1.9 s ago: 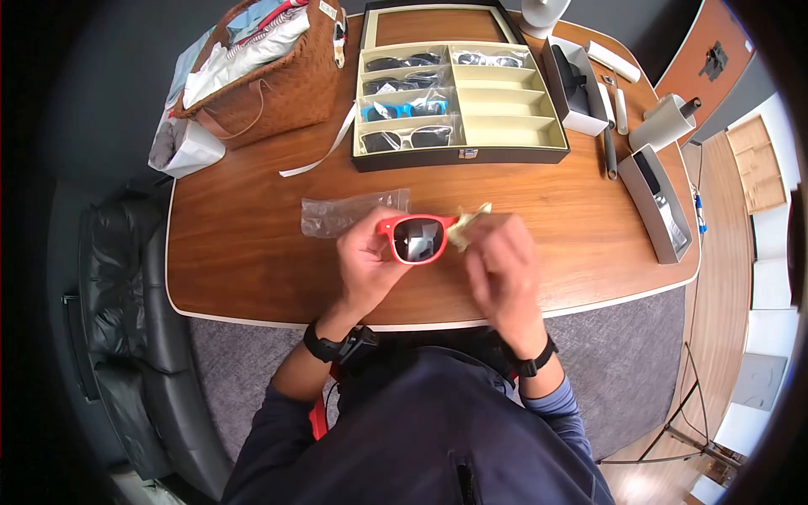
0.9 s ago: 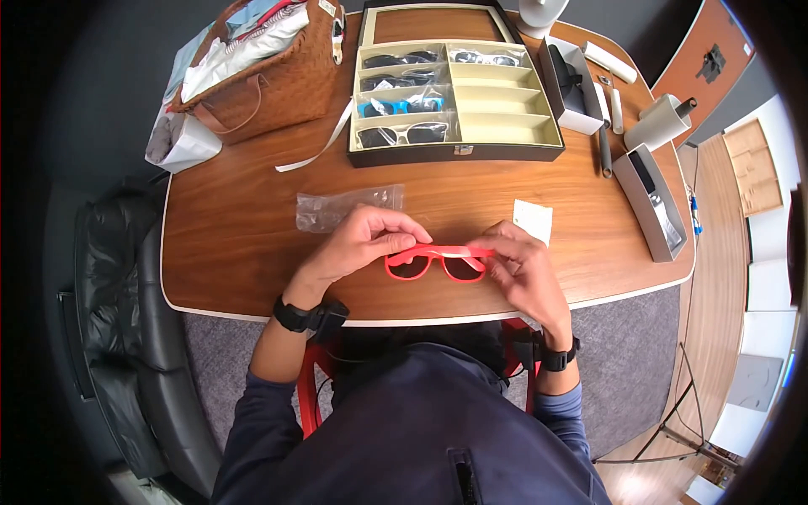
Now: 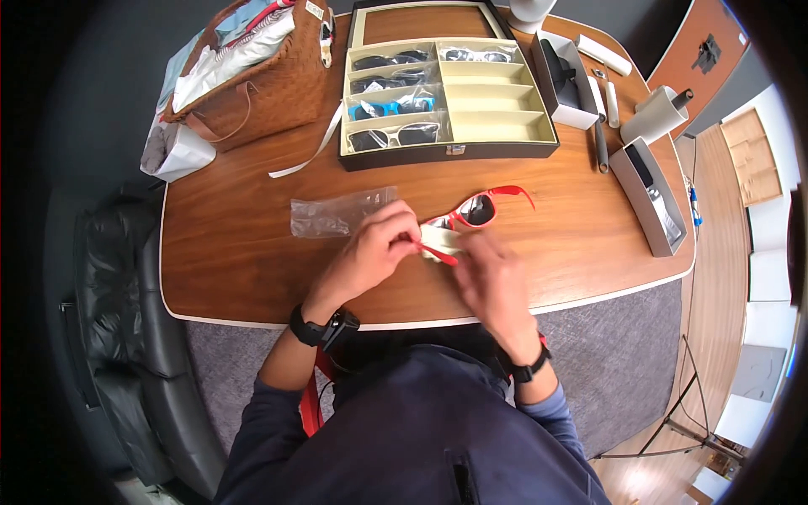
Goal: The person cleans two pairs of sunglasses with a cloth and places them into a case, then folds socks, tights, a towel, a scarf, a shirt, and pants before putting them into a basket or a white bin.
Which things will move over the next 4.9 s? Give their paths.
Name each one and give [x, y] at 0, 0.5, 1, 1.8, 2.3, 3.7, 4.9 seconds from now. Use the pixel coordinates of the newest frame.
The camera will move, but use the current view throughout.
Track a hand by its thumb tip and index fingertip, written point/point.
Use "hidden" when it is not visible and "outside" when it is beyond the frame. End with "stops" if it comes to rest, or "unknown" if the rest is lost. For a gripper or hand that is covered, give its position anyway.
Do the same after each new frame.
red sunglasses: [454, 225] [466, 228] [455, 229] [456, 229] [469, 239] [432, 241] [453, 229]
pale yellow cleaning cloth: [439, 241] [439, 238] [476, 216] [470, 208] hidden [574, 237] [574, 237]
clear plastic sleeve: [341, 213] [341, 213] [341, 213] [341, 213] [341, 213] [341, 213] [405, 216]
left hand: [417, 243]/[414, 239] [423, 256]/[421, 252] [414, 257]/[414, 254] [417, 248]/[418, 242] [431, 249]/[430, 245] [401, 227]/[399, 195] [464, 258]/[488, 202]
right hand: [463, 266]/[462, 251] [454, 255]/[450, 241] [474, 263]/[463, 230] [473, 253]/[463, 224] [586, 257]/[581, 241] [487, 260]/[503, 229] [482, 221]/[485, 208]

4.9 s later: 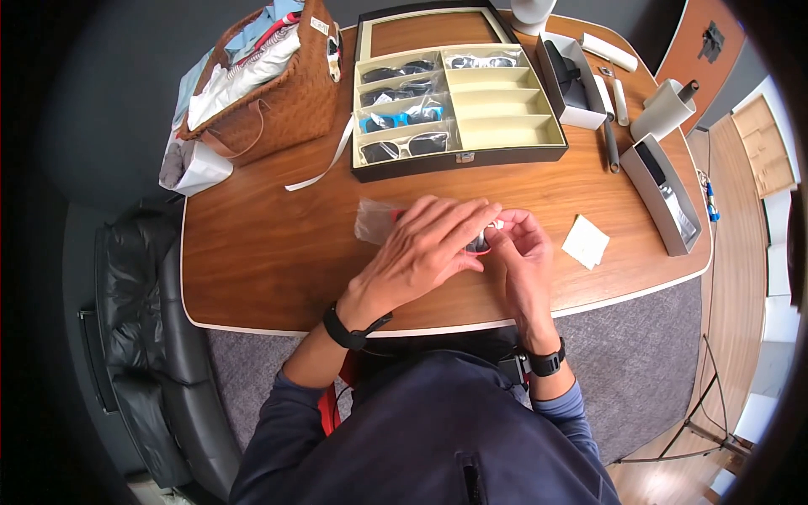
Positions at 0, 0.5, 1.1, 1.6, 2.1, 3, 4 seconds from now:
red sunglasses: [462, 236] [467, 240] [417, 244] [457, 246] [505, 73] [497, 79] [497, 79]
clear plastic sleeve: [410, 226] [413, 238] [415, 243] [459, 243] [511, 71] [500, 77] [500, 77]
black sunglasses display case: [456, 105] [456, 105] [456, 105] [456, 105] [456, 105] [451, 101] [462, 88]
left hand: [475, 265]/[495, 209] [461, 244]/[483, 196] [473, 241]/[489, 190] [463, 254]/[465, 223] [500, 68]/[492, 67] [363, 35]/[361, 35] outside
right hand: [491, 228]/[495, 215] [483, 242]/[478, 228] [467, 250]/[471, 222] [506, 223]/[505, 219] [593, 110]/[594, 102] [546, 137]/[545, 127] [545, 139]/[538, 129]

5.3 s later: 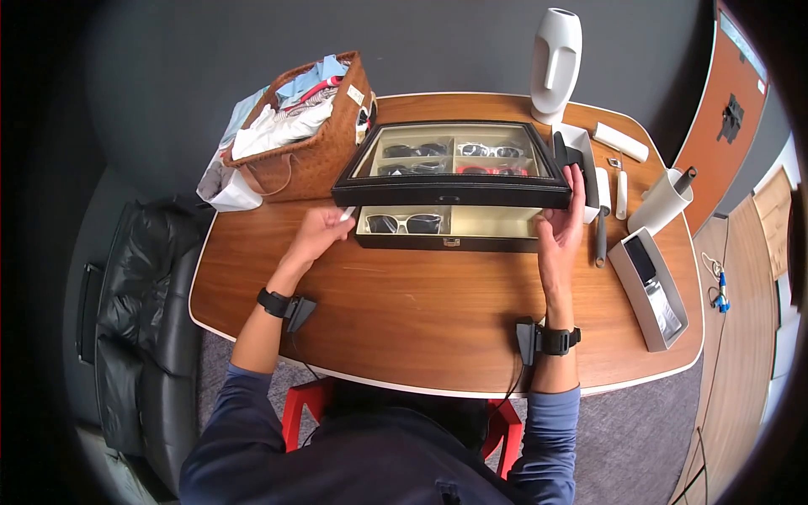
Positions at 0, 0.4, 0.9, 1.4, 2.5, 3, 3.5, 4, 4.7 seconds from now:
black sunglasses display case: [454, 181] [453, 177] [455, 177] [456, 179] [449, 133] [386, 147] stops
brown woven basket of clothes: [300, 130] [300, 130] [300, 130] [300, 130] [300, 130] [300, 130] [293, 138] [270, 208] [276, 220]
left hand: [352, 224]/[352, 220] [410, 253]/[414, 211] [430, 259]/[435, 214] [392, 234]/[361, 194] [456, 174]/[471, 131] [416, 166]/[413, 143] [280, 158]/[275, 158] [244, 277]/[236, 273] [188, 204]/[191, 209]
right hand: [542, 220]/[577, 165] [548, 228]/[579, 164] [550, 224]/[579, 167] [550, 228]/[574, 193] [547, 224]/[565, 184] [524, 263]/[515, 252] [403, 281]/[391, 267] [312, 166]/[344, 137] [311, 132]/[336, 136]

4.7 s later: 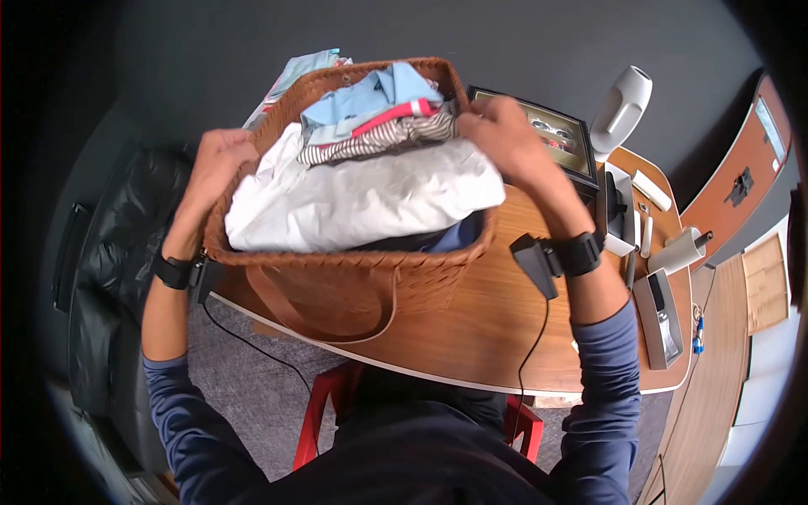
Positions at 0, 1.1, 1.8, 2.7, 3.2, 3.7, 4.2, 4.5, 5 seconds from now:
pale yellow cleaning cloth: [576, 345] [576, 345] [576, 345] [576, 345] [576, 345] [586, 342] [582, 334] stops
brown woven basket of clothes: [360, 196] [564, 121] stops
white fabric bin: [288, 82] [288, 82] [304, 109] [380, 110] [424, 111] [425, 113] [424, 117] [425, 116] [432, 117]
left hand: [251, 152]/[255, 160] [505, 47]/[494, 67] [299, 133]/[291, 122] [397, 134]/[391, 128] [443, 145]/[438, 141] [448, 146]/[438, 142] [397, 119]/[372, 100] [402, 120]/[380, 98] [399, 127]/[381, 103]
right hand: [457, 119]/[469, 130] [627, 102]/[620, 102] [603, 342]/[606, 331] [569, 366]/[571, 354] [568, 364]/[568, 356] [572, 360]/[589, 335] unknown

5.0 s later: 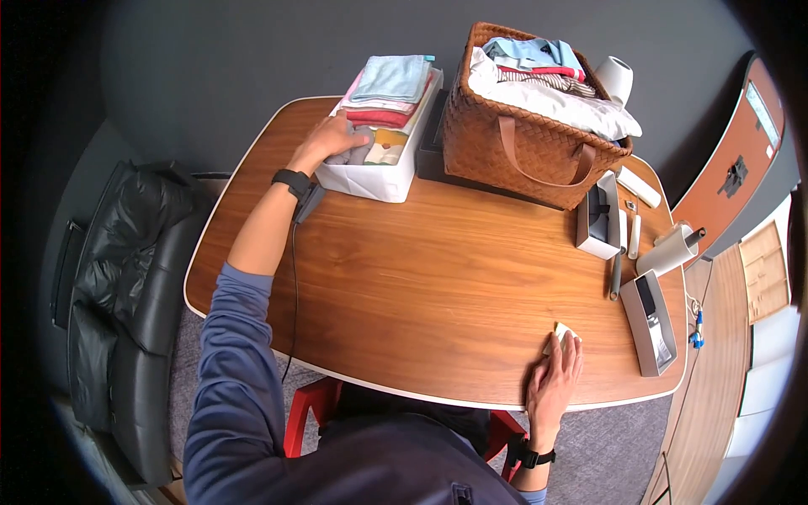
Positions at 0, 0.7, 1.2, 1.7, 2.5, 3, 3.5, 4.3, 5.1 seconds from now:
pale yellow cleaning cloth: [563, 337] [563, 337] [564, 337] [562, 336] [563, 339] [564, 338] [565, 336] [561, 279] [561, 279]
gray bundled tights: [352, 149] [359, 142] [363, 142] [366, 142] [396, 172] [504, 230] stops
stack of colorful socks: [386, 146] [386, 146] [386, 146] [386, 146] [386, 146] [386, 146] [393, 147] [388, 211] [447, 299]
left hand: [366, 140]/[348, 115] [365, 155]/[352, 122] [364, 165]/[357, 132] [357, 154]/[353, 145] [384, 172]/[400, 133] [516, 238]/[512, 223] [404, 152]/[404, 156] [389, 217]/[385, 187] [436, 299]/[436, 275]
right hand: [547, 367]/[557, 336] [547, 365]/[557, 336] [547, 366]/[557, 336] [549, 366]/[558, 337] [549, 369]/[559, 339] [546, 366]/[558, 338] [545, 366]/[560, 336] [542, 329]/[550, 303] [487, 354]/[489, 336]

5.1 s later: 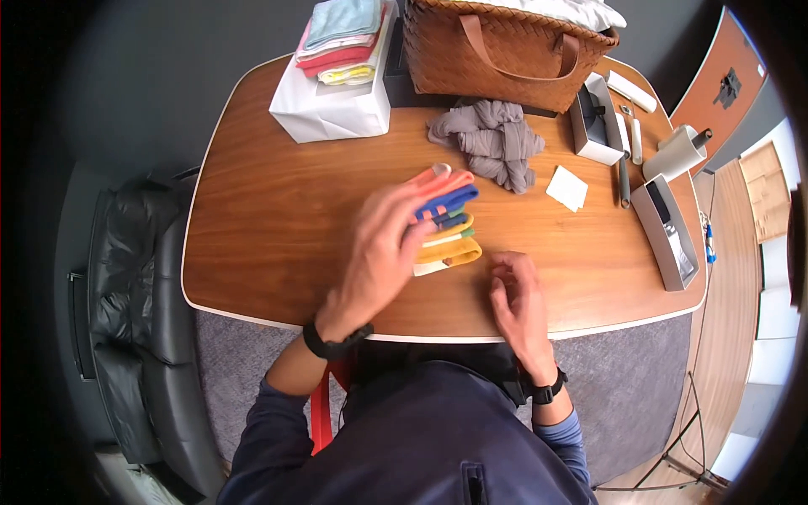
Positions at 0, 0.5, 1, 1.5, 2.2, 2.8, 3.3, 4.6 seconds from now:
stack of colorful socks: [442, 225] [432, 230] [399, 171] stops
orange sock with white toe and heel: [436, 184] [425, 188] [372, 152] [419, 198] [450, 267] [436, 277] [437, 269] [465, 272]
left hand: [429, 227]/[422, 199] [413, 210]/[407, 192] [367, 170]/[373, 169] [409, 247]/[416, 232] [370, 257]/[369, 249] [325, 256]/[319, 251] [319, 254]/[312, 253] [392, 270]/[380, 269]
right hand: [499, 282]/[497, 260] [452, 288]/[454, 252] [415, 217]/[416, 168] [463, 269]/[458, 224] [532, 279]/[545, 252] [551, 262]/[549, 264] [506, 304]/[498, 283] [459, 317]/[454, 277]

